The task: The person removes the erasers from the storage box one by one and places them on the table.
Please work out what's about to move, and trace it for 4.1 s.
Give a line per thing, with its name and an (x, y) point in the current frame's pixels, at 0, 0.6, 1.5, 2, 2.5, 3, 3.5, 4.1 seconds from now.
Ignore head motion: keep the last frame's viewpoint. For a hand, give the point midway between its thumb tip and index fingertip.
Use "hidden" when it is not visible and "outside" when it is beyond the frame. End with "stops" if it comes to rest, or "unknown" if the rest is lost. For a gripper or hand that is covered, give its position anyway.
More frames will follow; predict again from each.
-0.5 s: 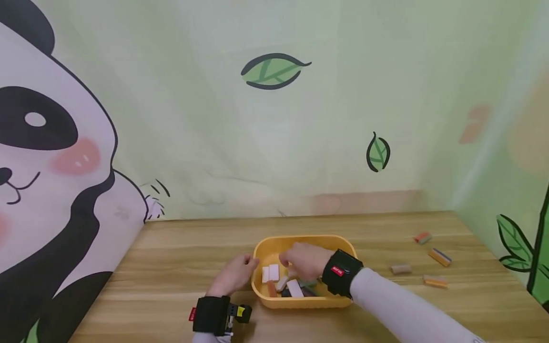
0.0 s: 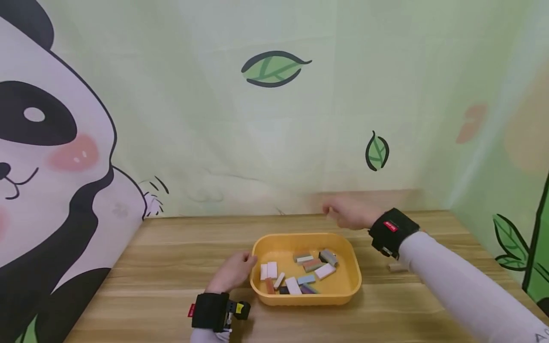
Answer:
right hand: (320, 215) (362, 218) (372, 231) (371, 230) (360, 211) (313, 208) (281, 253) (299, 245)

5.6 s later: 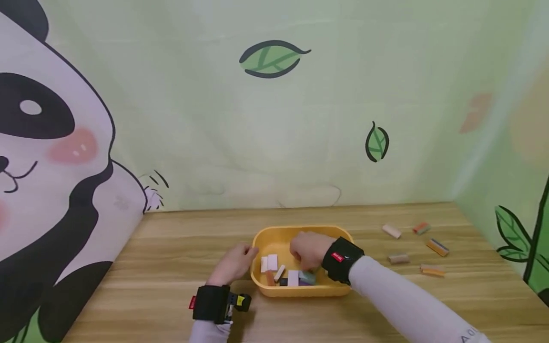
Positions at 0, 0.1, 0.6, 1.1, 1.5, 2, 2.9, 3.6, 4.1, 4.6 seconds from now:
right hand: (297, 255) (304, 250) (347, 211) (369, 222) (358, 230) (360, 237) (348, 221) (283, 230) (288, 245) (289, 243)

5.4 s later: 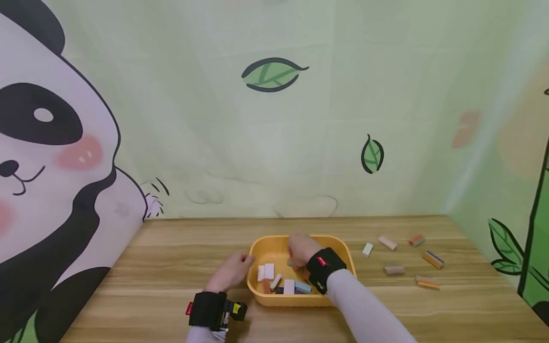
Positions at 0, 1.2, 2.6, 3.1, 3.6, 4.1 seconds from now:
orange and teal eraser: hidden (299, 234) (407, 291) (402, 290) (402, 290) hidden
right hand: (292, 257) (296, 233) (389, 282) (386, 287) (387, 288) (379, 272)

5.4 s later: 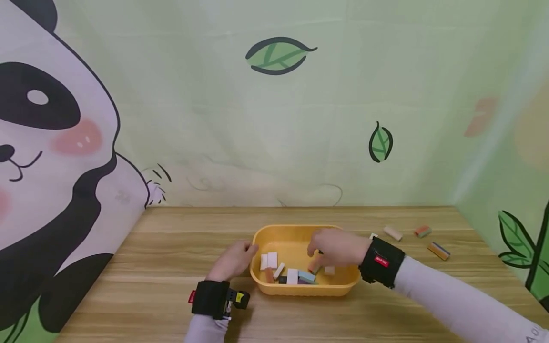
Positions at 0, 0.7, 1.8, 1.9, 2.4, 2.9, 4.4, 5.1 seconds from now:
salmon pink and green eraser: (316, 266) hidden hidden hidden hidden hidden (455, 270) (465, 279)
right hand: (305, 256) (304, 262) (299, 265) (299, 266) (300, 261) (328, 226) (437, 270) (446, 278)

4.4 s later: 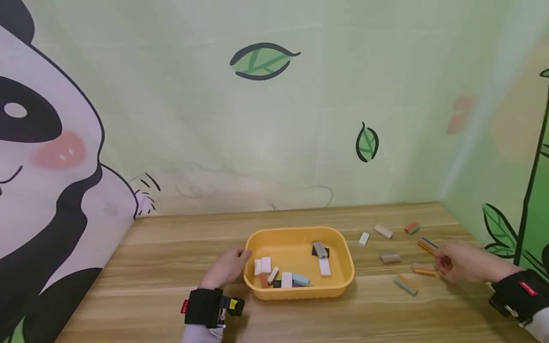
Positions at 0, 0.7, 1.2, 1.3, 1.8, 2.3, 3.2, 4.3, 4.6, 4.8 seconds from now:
salmon pink and green eraser: (443, 264) (453, 272) (455, 275) (455, 276) (457, 277) stops
right hand: (427, 265) (436, 272) (437, 275) (437, 274) (426, 263) (404, 217) (345, 215) (338, 246) stops

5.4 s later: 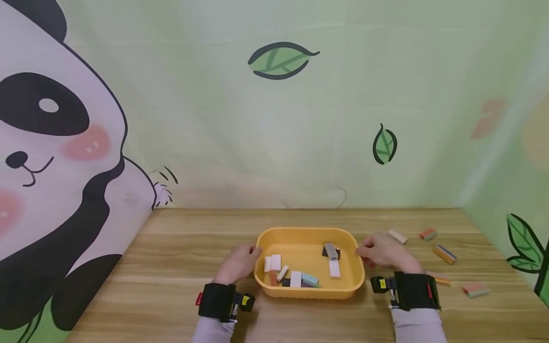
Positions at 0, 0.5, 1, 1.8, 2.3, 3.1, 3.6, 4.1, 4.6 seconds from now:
left hand: (259, 246) (259, 232) (307, 229) (327, 241) (328, 243) (291, 215) (240, 221) (234, 231) (234, 233)

